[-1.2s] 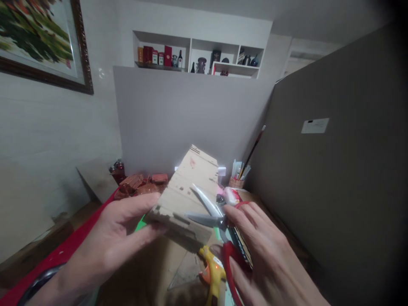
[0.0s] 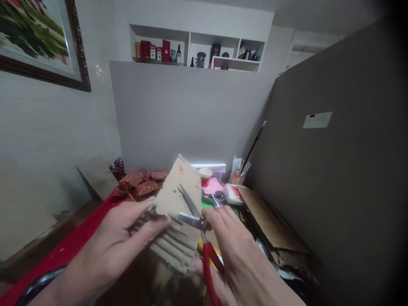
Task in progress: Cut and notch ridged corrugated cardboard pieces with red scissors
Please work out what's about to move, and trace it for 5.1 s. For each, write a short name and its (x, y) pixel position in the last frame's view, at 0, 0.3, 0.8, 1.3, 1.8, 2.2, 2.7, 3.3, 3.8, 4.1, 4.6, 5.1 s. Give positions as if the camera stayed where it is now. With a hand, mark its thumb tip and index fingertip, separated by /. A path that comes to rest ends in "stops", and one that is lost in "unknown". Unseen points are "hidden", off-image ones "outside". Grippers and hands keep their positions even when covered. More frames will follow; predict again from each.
red-handled scissors: (204, 229) (205, 232) (209, 242) (241, 222) (204, 238) (250, 212) (222, 228) (223, 228) (264, 204) (255, 223) (216, 239) (233, 222)
corrugated cardboard piece: (177, 212) (179, 215) (178, 228) (195, 212) (199, 247) (206, 257) (201, 261) (202, 261) (210, 250) (200, 236) (196, 263) (205, 267)
left hand: (171, 217)/(182, 219) (174, 220)/(179, 233) (178, 229)/(191, 237) (188, 227)/(185, 243) (202, 252)/(201, 272) (203, 260)/(205, 273) (207, 247)/(225, 243) (200, 254)/(217, 244) (191, 262)/(192, 281) (189, 241)/(192, 254) (201, 272)/(207, 291) (201, 271)/(217, 277)
right hand: (212, 250)/(198, 222) (211, 254)/(201, 231) (217, 261)/(213, 244) (228, 231)/(230, 215) (210, 256)/(202, 231) (224, 219)/(229, 199) (203, 245)/(207, 224) (205, 246)/(211, 221) (239, 207)/(248, 194) (231, 223)/(238, 205) (224, 266)/(206, 229) (223, 238)/(223, 214)

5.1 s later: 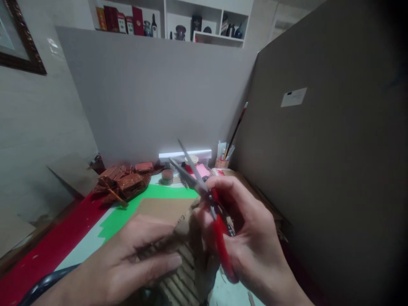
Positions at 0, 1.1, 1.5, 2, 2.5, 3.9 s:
red-handled scissors: (211, 204) (206, 207) (203, 207) (190, 214) (224, 196) (199, 225)
corrugated cardboard piece: (184, 251) (159, 195) (155, 189) (166, 189) (180, 194) (179, 245)
left hand: (181, 255)/(196, 258) (142, 216)/(164, 207) (150, 216)/(164, 205) (158, 220)/(174, 218) (166, 231)/(192, 230) (185, 256)/(191, 271)
right hand: (203, 220)/(200, 197) (213, 215)/(198, 195) (211, 215)/(194, 193) (203, 229)/(188, 206) (210, 207)/(208, 197) (198, 239)/(180, 211)

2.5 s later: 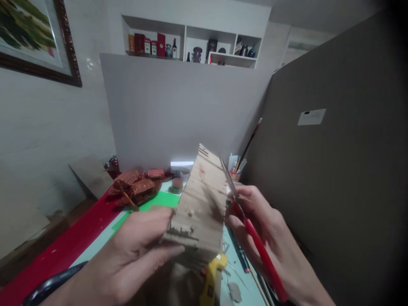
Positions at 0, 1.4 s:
red-handled scissors: (241, 212) (217, 240)
corrugated cardboard piece: (200, 207) (197, 259)
left hand: (185, 242)/(212, 244) (204, 271)/(208, 288)
right hand: (226, 223)/(225, 212) (214, 255)/(201, 223)

